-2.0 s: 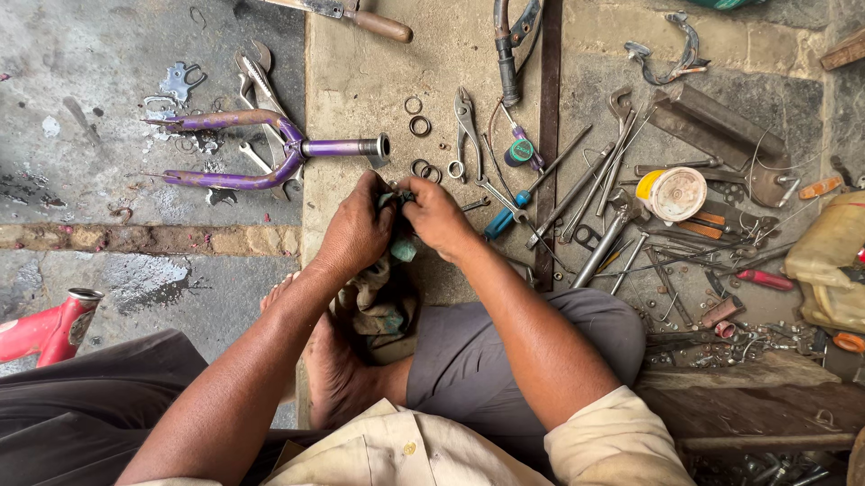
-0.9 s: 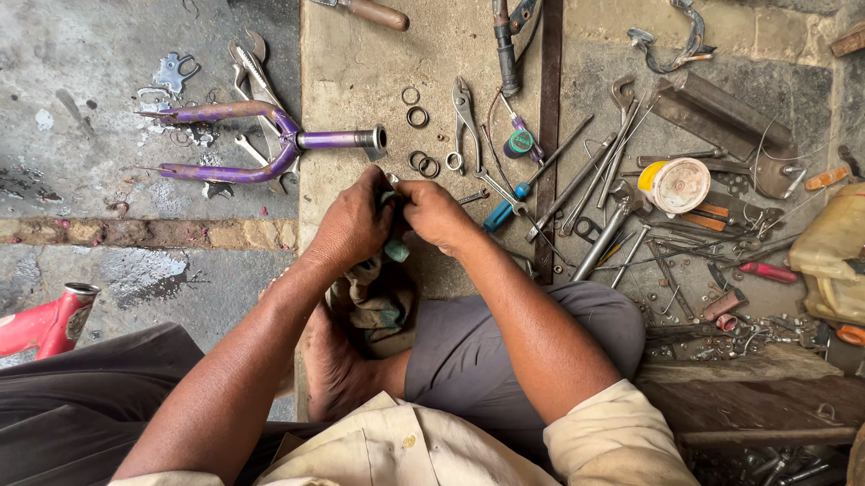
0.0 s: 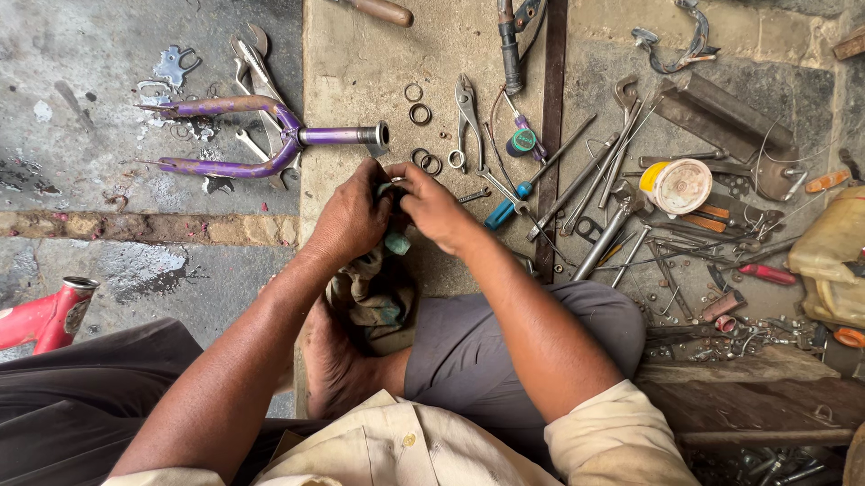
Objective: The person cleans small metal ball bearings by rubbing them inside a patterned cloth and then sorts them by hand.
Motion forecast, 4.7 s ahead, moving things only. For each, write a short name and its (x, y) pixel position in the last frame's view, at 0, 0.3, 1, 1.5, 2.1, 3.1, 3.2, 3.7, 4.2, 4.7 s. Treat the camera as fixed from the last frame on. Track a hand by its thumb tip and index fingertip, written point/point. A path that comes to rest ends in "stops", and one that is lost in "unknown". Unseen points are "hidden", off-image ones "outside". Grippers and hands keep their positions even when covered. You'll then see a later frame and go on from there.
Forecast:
right hand: (402, 205)/(381, 177) (406, 212)/(386, 204) (408, 204)/(389, 196) (407, 202)/(390, 194) (419, 197)/(400, 170) (409, 217)/(384, 199) (404, 212)/(384, 202) (406, 204)/(393, 195) (403, 204)/(386, 199) (402, 201)/(398, 199)

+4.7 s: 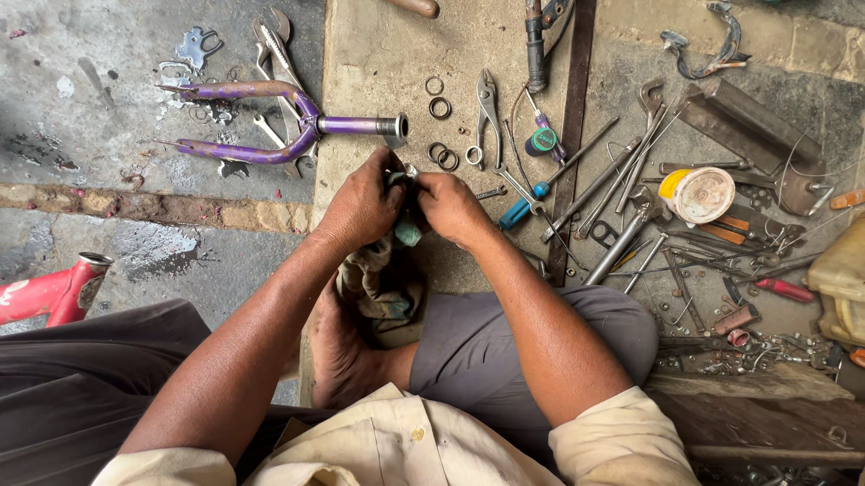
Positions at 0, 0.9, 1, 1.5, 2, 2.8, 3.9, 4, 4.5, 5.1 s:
green and brown patterned cloth: (381, 261) (382, 263) (383, 262) (385, 262) (380, 262) (408, 264) (439, 265) (444, 268) (441, 263) (438, 255)
left hand: (399, 187)/(393, 163) (402, 192)/(396, 177) (400, 190)/(396, 170) (400, 190)/(393, 171) (395, 183)/(379, 144) (391, 219)/(387, 222) (411, 227)/(405, 224) (407, 233)/(404, 235) (403, 229)/(411, 236) (391, 235)/(384, 237)
right hand: (417, 194)/(413, 192) (420, 202)/(406, 194) (419, 201)/(404, 192) (414, 196)/(395, 182) (427, 195)/(410, 157) (407, 264)/(420, 210) (436, 235)/(444, 232) (451, 223)/(458, 220) (465, 225)/(470, 227) (447, 216)/(461, 211)

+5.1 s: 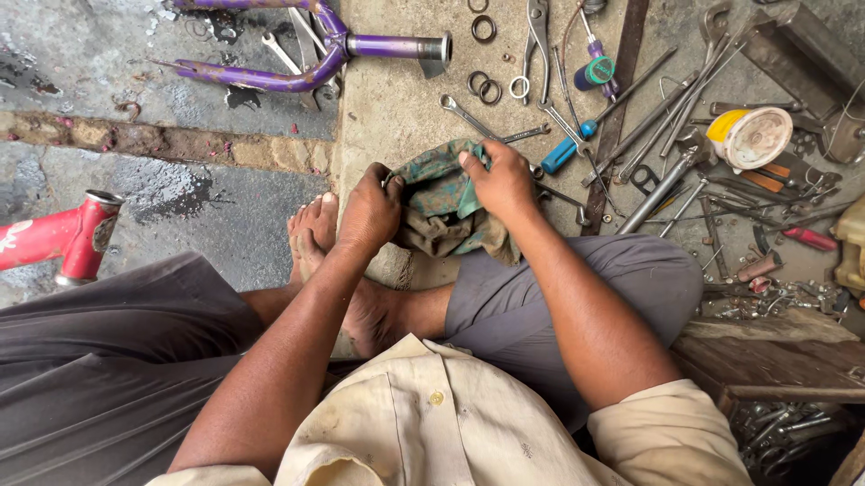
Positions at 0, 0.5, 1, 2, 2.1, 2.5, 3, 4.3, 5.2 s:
green and brown patterned cloth: (449, 200) (438, 192) (446, 189) (443, 183) (443, 183) (442, 182) (436, 176) (448, 138) (497, 178)
bunch of small metal ball bearings: hidden hidden (414, 182) (408, 174) (409, 174) (425, 167) hidden (436, 144) (477, 184)
left hand: (398, 177)/(388, 178) (381, 171)/(369, 172) (377, 167)/(364, 171) (394, 180)/(379, 171) (393, 181)/(381, 165) (398, 163)/(410, 152) (381, 145)/(426, 157) (394, 130)/(438, 111) (435, 163)/(478, 159)
right hand: (460, 155)/(475, 149) (460, 157)/(481, 115) (427, 203)/(441, 154) (435, 182)/(448, 177) (436, 182)/(448, 173) (441, 166)/(435, 151) (446, 192)/(449, 174) (477, 240)/(494, 226) (550, 126)/(563, 117)

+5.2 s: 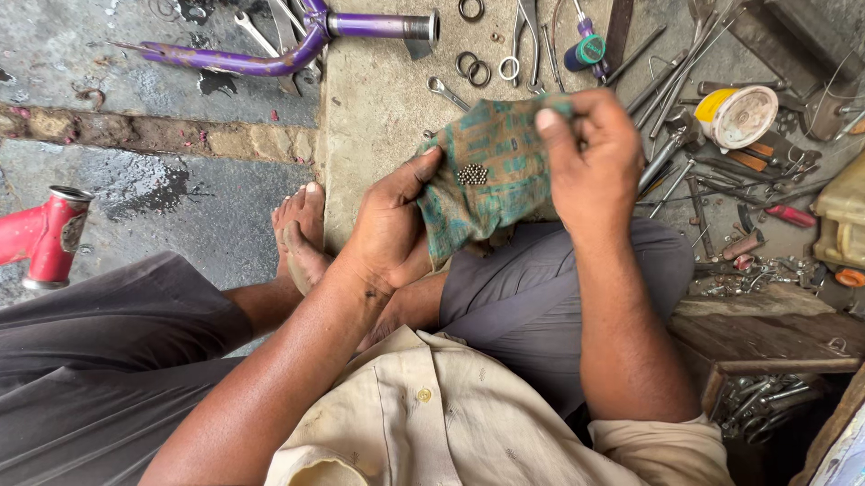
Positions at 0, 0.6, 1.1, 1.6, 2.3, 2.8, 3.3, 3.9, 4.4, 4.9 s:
green and brown patterned cloth: (492, 167) (451, 148) (444, 149) (437, 147) (438, 152) (435, 159) (435, 161) (439, 154) (432, 148) (434, 148)
bunch of small metal ball bearings: (472, 174) (446, 165) (439, 170) (432, 171) stops
left hand: (428, 153)/(472, 148) (406, 150)/(448, 145) (393, 152)/(439, 139) (386, 146)/(433, 133) (391, 143)/(434, 135) (395, 150)/(436, 140) (397, 149)/(437, 142) (394, 167)/(435, 151) (419, 191)/(429, 166) (416, 200)/(431, 172)
right hand: (548, 112)/(561, 103) (454, 236)/(454, 153) (440, 251)/(442, 160) (443, 246)/(444, 156) (474, 174)/(473, 113) (451, 161)/(443, 149) (455, 155)/(468, 147) (560, 88)/(571, 81) (465, 184)/(449, 163) (455, 186)/(449, 158)

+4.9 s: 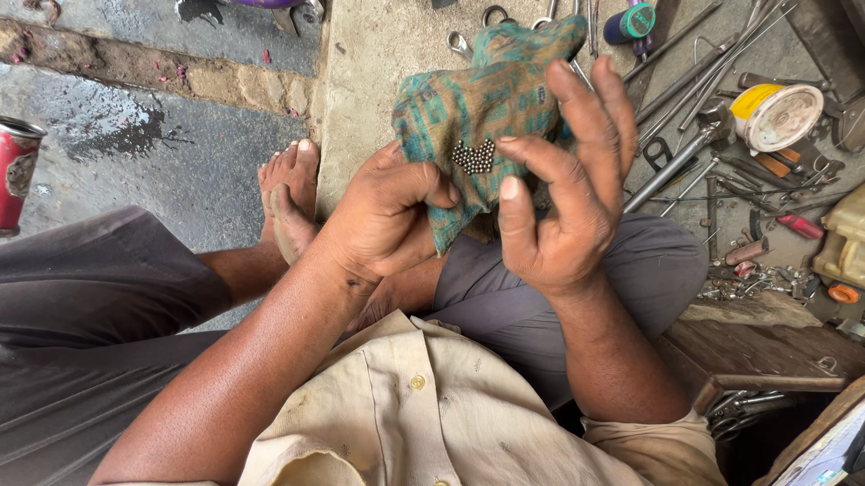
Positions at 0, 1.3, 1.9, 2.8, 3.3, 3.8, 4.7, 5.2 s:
left hand: (450, 182)/(472, 151) (447, 182)/(463, 148) (431, 166)/(481, 139) (427, 158)/(475, 143) (422, 149)/(480, 141) (426, 138)/(483, 125) (428, 130)/(476, 126) (433, 132)/(479, 132)
right hand: (505, 174)/(501, 140) (560, 148)/(560, 141) (501, 181)/(492, 161) (508, 167)/(496, 141) (512, 161)/(503, 134) (522, 155)/(521, 136) (492, 165)/(491, 133) (478, 169)/(479, 139)

